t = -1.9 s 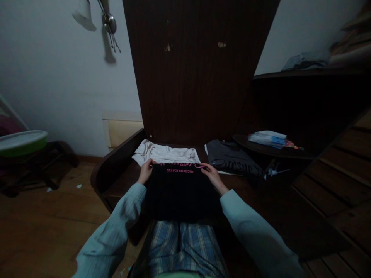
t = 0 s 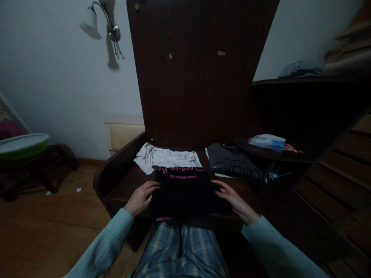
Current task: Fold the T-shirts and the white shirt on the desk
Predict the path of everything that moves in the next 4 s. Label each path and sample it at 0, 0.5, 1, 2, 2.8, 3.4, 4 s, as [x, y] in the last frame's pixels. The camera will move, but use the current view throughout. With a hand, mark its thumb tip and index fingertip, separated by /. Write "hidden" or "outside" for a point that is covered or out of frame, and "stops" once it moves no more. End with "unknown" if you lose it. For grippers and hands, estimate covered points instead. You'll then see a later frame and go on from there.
black T-shirt with pink lettering: [185, 194] [186, 197] [193, 183] [184, 177] [180, 179] stops
left hand: [153, 196]/[163, 190] [146, 218]/[164, 203] [177, 210]/[184, 199] [160, 173]/[156, 175] [151, 190]/[149, 194] [157, 188]/[158, 190] [157, 186]/[153, 191]
right hand: [215, 194]/[211, 184] [212, 196]/[212, 192] [206, 162]/[201, 157] [208, 178]/[213, 181] [206, 179]/[211, 181] [208, 188]/[207, 192] [208, 188]/[210, 194]

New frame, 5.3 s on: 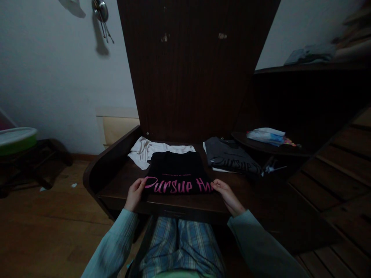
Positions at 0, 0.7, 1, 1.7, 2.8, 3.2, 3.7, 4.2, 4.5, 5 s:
left hand: [147, 179]/[148, 183] [149, 189]/[149, 192] [148, 186]/[147, 189] [145, 186]/[143, 188] [151, 175]/[149, 181] [149, 177]/[143, 183] [152, 166]/[150, 173] [151, 165]/[147, 169] [153, 161]/[152, 166] [153, 162]/[151, 161]
right hand: [211, 183]/[215, 189] [208, 193]/[209, 195] [209, 187]/[212, 191] [210, 187]/[217, 190] [201, 177]/[204, 182] [202, 178]/[208, 181] [200, 168]/[201, 171] [202, 167]/[202, 168] [199, 165]/[200, 161] [196, 163]/[194, 156]

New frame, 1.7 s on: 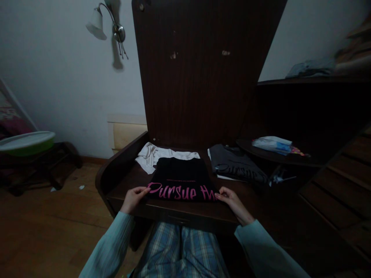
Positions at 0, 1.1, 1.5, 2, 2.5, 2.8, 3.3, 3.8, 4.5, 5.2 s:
left hand: [152, 189]/[150, 191] [157, 179]/[155, 185] [156, 181]/[149, 186] [159, 170]/[156, 177] [157, 170]/[153, 173] [160, 166]/[158, 171] [159, 166]/[158, 166] [158, 166]/[156, 165] [161, 168]/[156, 159] [158, 169]/[159, 163]
right hand: [215, 193]/[221, 197] [206, 183]/[209, 188] [207, 184]/[213, 187] [205, 174]/[206, 177] [206, 173]/[207, 175] [203, 171]/[205, 167] [201, 169]/[199, 162] [200, 169]/[199, 162] [169, 159]/[168, 157] [193, 159]/[195, 157]

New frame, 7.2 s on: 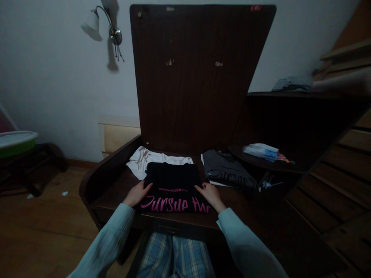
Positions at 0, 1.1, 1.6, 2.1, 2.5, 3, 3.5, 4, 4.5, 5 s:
black T-shirt with pink lettering: [173, 187] [180, 183] [217, 151] [228, 162] [224, 163] [220, 164] [225, 165] stops
white shirt: [154, 158] [154, 158] [154, 158] [154, 158] [154, 158] [154, 158] [162, 162] [161, 170] stops
left hand: [151, 183]/[149, 185] [153, 181]/[152, 171] [188, 154]/[187, 139] [210, 164]/[208, 155] [208, 168]/[206, 162] [205, 170]/[206, 163] [154, 172]/[155, 164] [154, 175]/[159, 177] [163, 173]/[163, 174] [168, 177]/[168, 173]
right hand: [196, 185]/[201, 190] [191, 181]/[191, 167] [236, 143]/[230, 139] [243, 161]/[239, 156] [225, 160]/[224, 154] [226, 156]/[231, 157] [213, 164]/[213, 157] [184, 177]/[186, 171] [189, 171]/[191, 174] [191, 169]/[192, 171]

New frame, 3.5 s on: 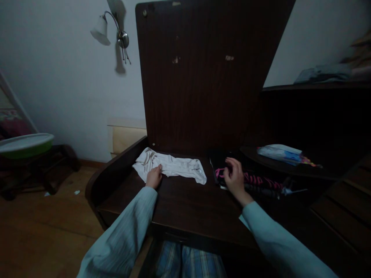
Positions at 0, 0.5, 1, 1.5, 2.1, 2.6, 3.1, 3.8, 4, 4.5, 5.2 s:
white shirt: [169, 165] [167, 175] [169, 177] [170, 177] [172, 185] [167, 182] [171, 181] [178, 183] [179, 178] [183, 198] [181, 197]
left hand: [160, 175]/[161, 167] [160, 179]/[165, 181] [169, 177]/[170, 178] [174, 182]/[175, 177] [166, 177]/[165, 168] [145, 175]/[142, 167] [170, 203]/[169, 201] [146, 176]/[147, 174] [141, 164]/[139, 165] [147, 192]/[146, 190] [140, 184]/[142, 185]
right hand: [225, 169]/[224, 160] [192, 181]/[194, 175] [197, 176]/[199, 179] [199, 173]/[200, 176] [193, 178]/[194, 176] [198, 177]/[197, 178] [198, 179]/[198, 182] [211, 187]/[207, 185] [223, 172]/[221, 169] [223, 185]/[220, 187] [228, 191]/[224, 193]

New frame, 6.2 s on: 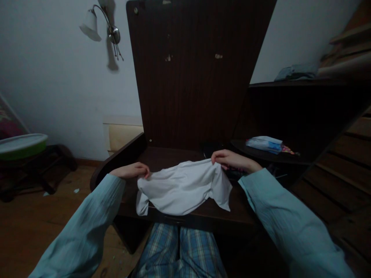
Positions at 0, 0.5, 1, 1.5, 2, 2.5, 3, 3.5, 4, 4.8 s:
white shirt: [183, 186] [177, 173] [175, 170] [178, 175] [177, 176] [190, 213] [186, 208] [187, 209] [184, 209] [185, 204]
left hand: [149, 169]/[148, 174] [155, 178]/[150, 184] [157, 179]/[157, 183] [159, 165]/[159, 164] [163, 168]/[162, 172] [153, 170]/[152, 180] [157, 183]/[162, 183] [163, 183]/[162, 179] [160, 183]/[159, 181] [151, 178]/[151, 176]
right hand: [214, 157]/[212, 160] [204, 177]/[204, 177] [203, 173]/[203, 175] [192, 166]/[193, 161] [189, 175]/[188, 174] [223, 178]/[219, 175] [194, 176]/[190, 166] [201, 186]/[201, 182] [201, 173]/[200, 173] [198, 166]/[195, 163]

